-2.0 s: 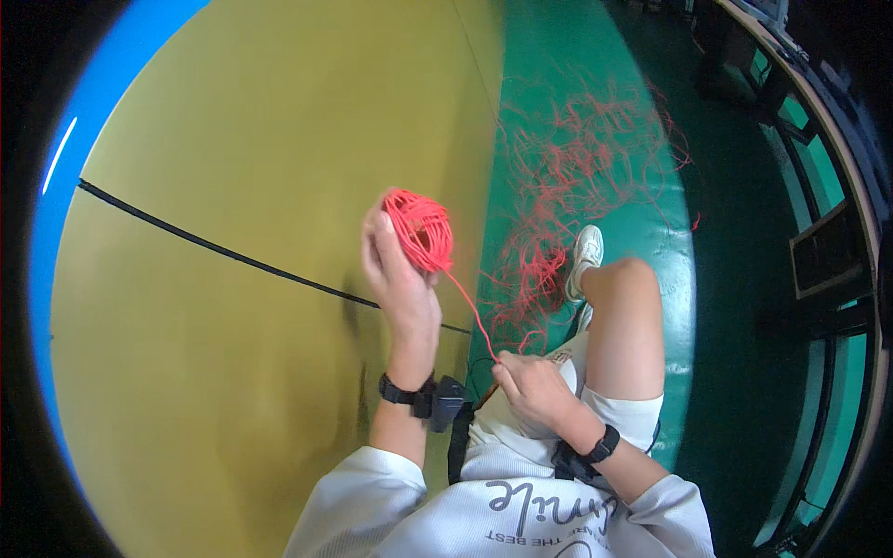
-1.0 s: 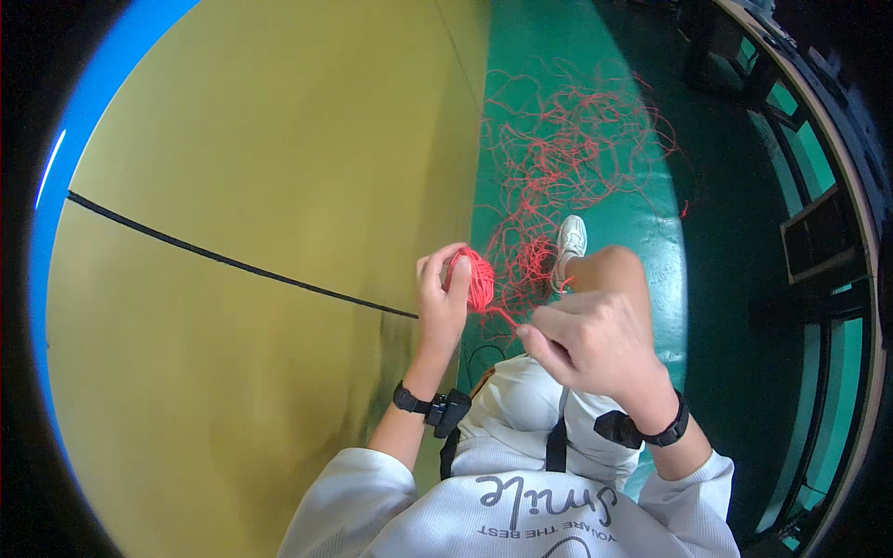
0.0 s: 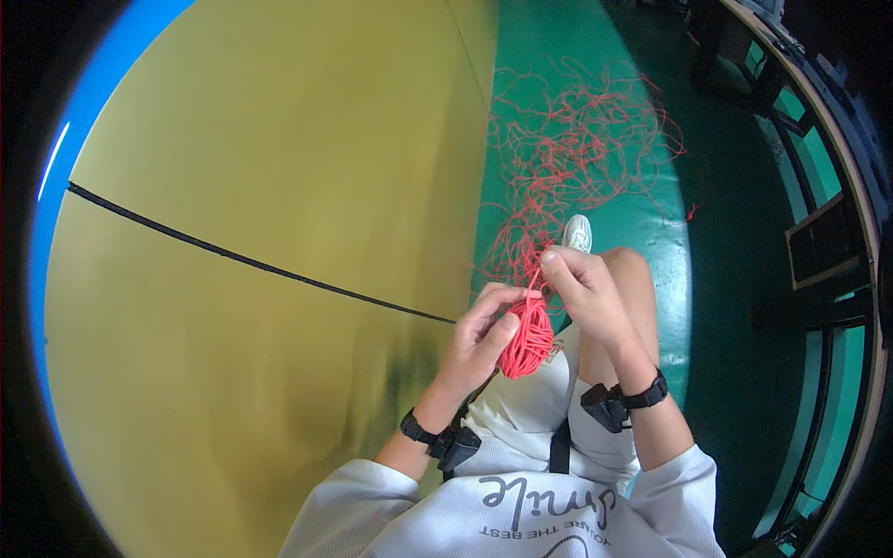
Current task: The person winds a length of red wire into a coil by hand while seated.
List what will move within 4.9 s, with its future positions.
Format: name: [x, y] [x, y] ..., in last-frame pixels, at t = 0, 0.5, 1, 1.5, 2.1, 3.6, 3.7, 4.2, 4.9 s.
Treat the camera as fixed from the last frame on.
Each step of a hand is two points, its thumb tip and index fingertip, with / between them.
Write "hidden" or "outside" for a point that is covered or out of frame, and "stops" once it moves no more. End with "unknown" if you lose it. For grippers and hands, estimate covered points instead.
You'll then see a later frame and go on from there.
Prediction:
red wire coil: [526, 338] [515, 325] [520, 331] [515, 323] [472, 275] [408, 191] [411, 195] [452, 223] [512, 335]
left hand: [515, 315]/[528, 297] [492, 296]/[510, 272] [497, 304]/[512, 276] [491, 296]/[512, 270] [441, 248]/[465, 238] [366, 165]/[370, 146] [373, 167]/[376, 149] [438, 201]/[430, 185] [521, 305]/[524, 274]
right hand: [541, 256]/[551, 282] [554, 265]/[548, 298] [552, 261]/[551, 292] [532, 275]/[511, 299] [503, 324]/[506, 338] [456, 295]/[454, 284] [452, 291]/[450, 284] [490, 300]/[504, 301] [506, 251]/[517, 275]

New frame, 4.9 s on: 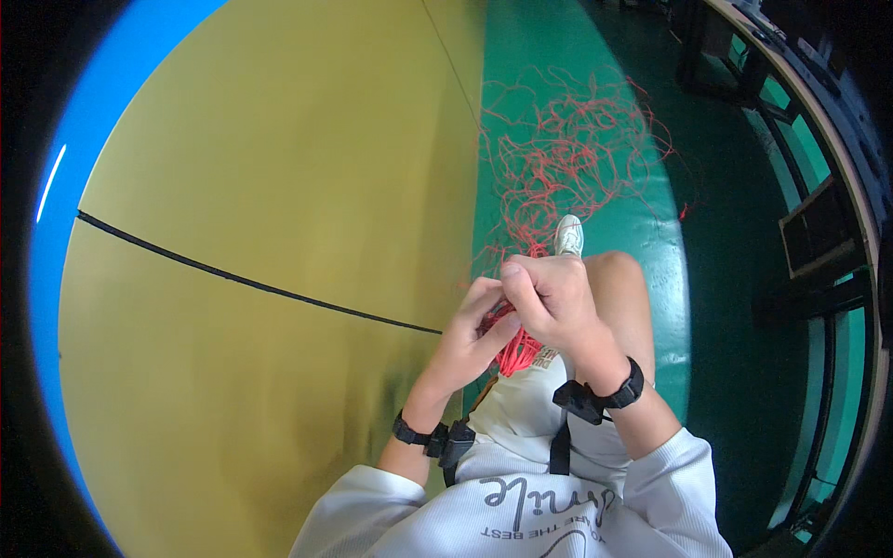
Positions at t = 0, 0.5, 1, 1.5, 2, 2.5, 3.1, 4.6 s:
red wire coil: [515, 346] [493, 394] [505, 387] [522, 379] [525, 391] [519, 383] [525, 403] [440, 294]
left hand: [522, 318]/[523, 287] [499, 361]/[499, 344] [507, 402]/[505, 403] [517, 384]/[523, 347] [531, 404]/[538, 357] [525, 395]/[522, 340] [532, 413]/[528, 361] [430, 267]/[444, 280]
right hand: [505, 268]/[517, 289] [494, 332]/[502, 342] [480, 360]/[488, 369] [525, 317]/[523, 330] [539, 290]/[542, 317] [515, 309]/[519, 331] [504, 310]/[508, 330] [529, 322]/[546, 339]

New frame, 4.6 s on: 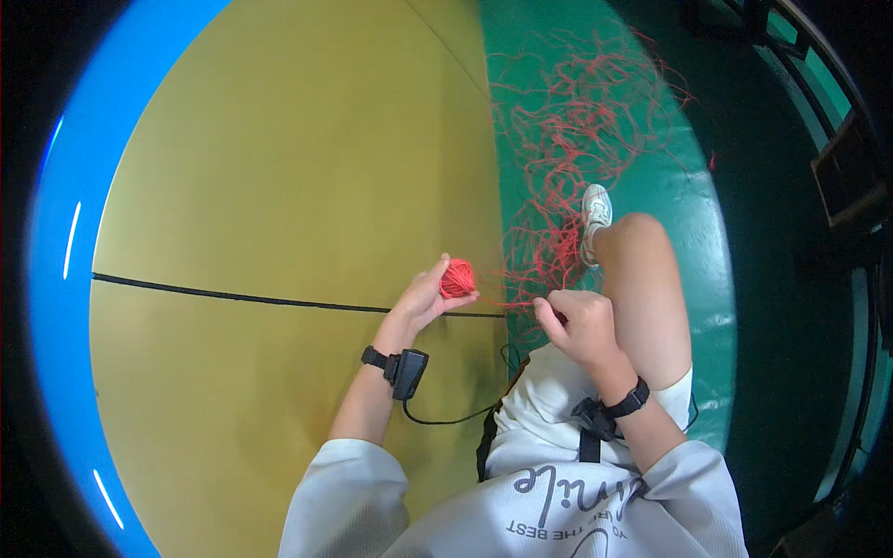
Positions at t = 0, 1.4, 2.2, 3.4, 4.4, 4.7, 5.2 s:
red wire coil: [456, 279] [526, 352] [524, 352] [449, 330] [439, 321] [435, 329] [446, 343]
left hand: [441, 254]/[459, 264] [518, 337]/[528, 318] [513, 344]/[517, 307] [405, 313]/[445, 274] [397, 303]/[446, 277] [388, 300]/[455, 283] [412, 308]/[468, 308]
right hand: [540, 301]/[562, 317] [542, 283]/[553, 298] [533, 284]/[536, 306] [518, 313]/[500, 315] [524, 313]/[516, 321] [526, 334]/[520, 360] [507, 361]/[513, 359]

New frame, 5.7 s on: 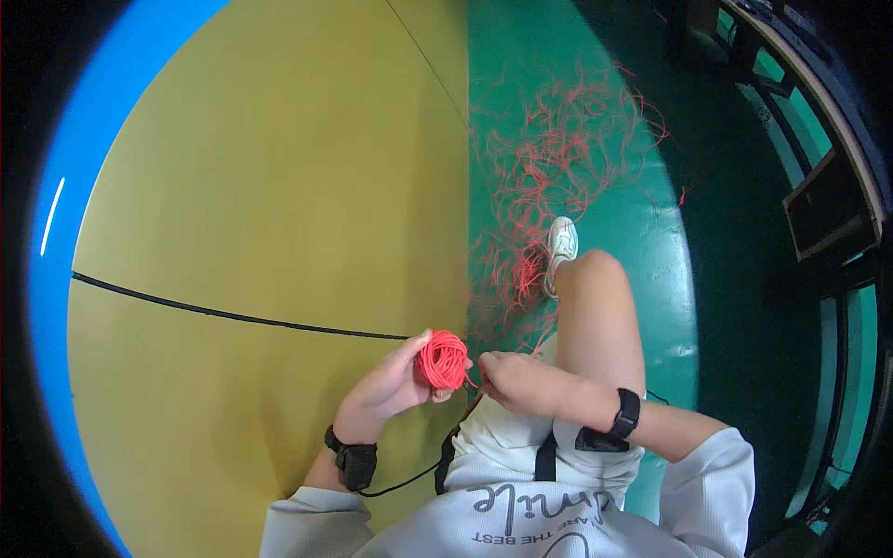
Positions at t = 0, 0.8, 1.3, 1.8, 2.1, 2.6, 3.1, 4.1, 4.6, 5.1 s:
red wire coil: [442, 360] [424, 343] [424, 346] [453, 331] [455, 339] [454, 342] [471, 362] [457, 335] [463, 333] [468, 344]
left hand: [424, 332]/[459, 343] [370, 325]/[428, 308] [375, 333]/[424, 312] [441, 335]/[437, 303] [445, 346]/[435, 308] [450, 347]/[443, 307] [462, 375]/[464, 325] [441, 329]/[451, 303] [451, 332]/[444, 315] [464, 346]/[473, 334]
right hand: [490, 386]/[491, 372] [503, 335]/[503, 330] [504, 357]/[489, 360] [467, 360]/[483, 335] [473, 370]/[482, 341] [475, 373]/[485, 356] [489, 334]/[498, 341] [472, 360]/[486, 360] [493, 343]/[497, 341] [502, 339]/[502, 343]

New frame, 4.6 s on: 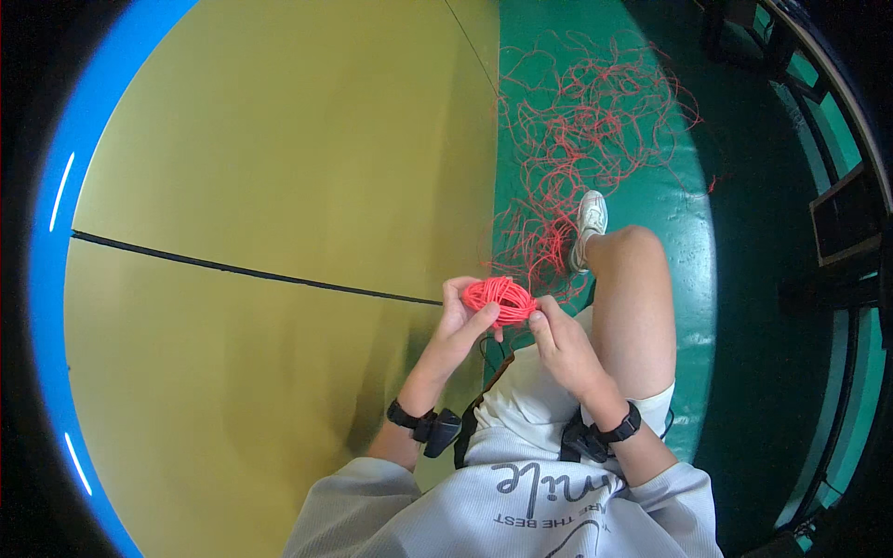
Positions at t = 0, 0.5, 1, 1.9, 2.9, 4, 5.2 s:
red wire coil: [500, 301] [504, 313] [441, 259] [505, 306] [469, 272] [520, 327] [479, 236]
left hand: [488, 299]/[480, 281] [501, 315]/[508, 303] [408, 248]/[438, 247] [510, 314]/[506, 292] [430, 269]/[451, 243] [518, 326]/[508, 306] [493, 244]/[458, 233]
right hand: [532, 313]/[534, 313] [542, 310]/[539, 315] [532, 314]/[539, 321] [529, 303]/[527, 299] [513, 296]/[517, 309] [527, 286]/[528, 282] [501, 291]/[505, 286]

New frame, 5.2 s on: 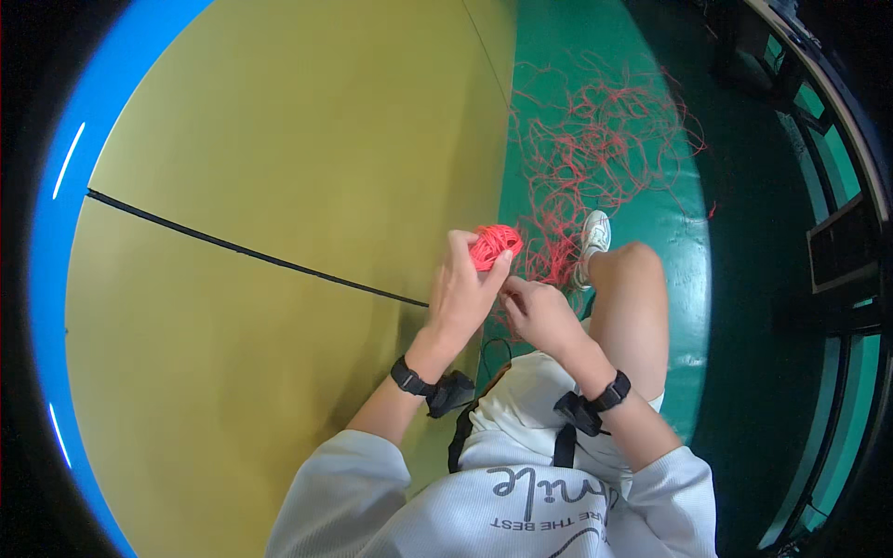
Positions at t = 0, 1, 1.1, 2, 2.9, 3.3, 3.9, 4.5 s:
red wire coil: [494, 247] [227, 182] [199, 180] [413, 180] [473, 230] [517, 355] [488, 320] [490, 325]
left hand: [507, 256]/[474, 243] [203, 236]/[190, 216] [166, 239]/[176, 207] [360, 187]/[385, 190] [441, 220]/[449, 220] [511, 357]/[504, 314] [450, 324]/[461, 294] [489, 332]/[471, 302]
right hand: [510, 301]/[514, 297] [569, 60]/[585, 137] [579, 106]/[593, 170] [470, 355]/[495, 340] [509, 378]/[550, 388] [543, 273]/[578, 289] [522, 296]/[525, 325] [518, 357]/[523, 352]

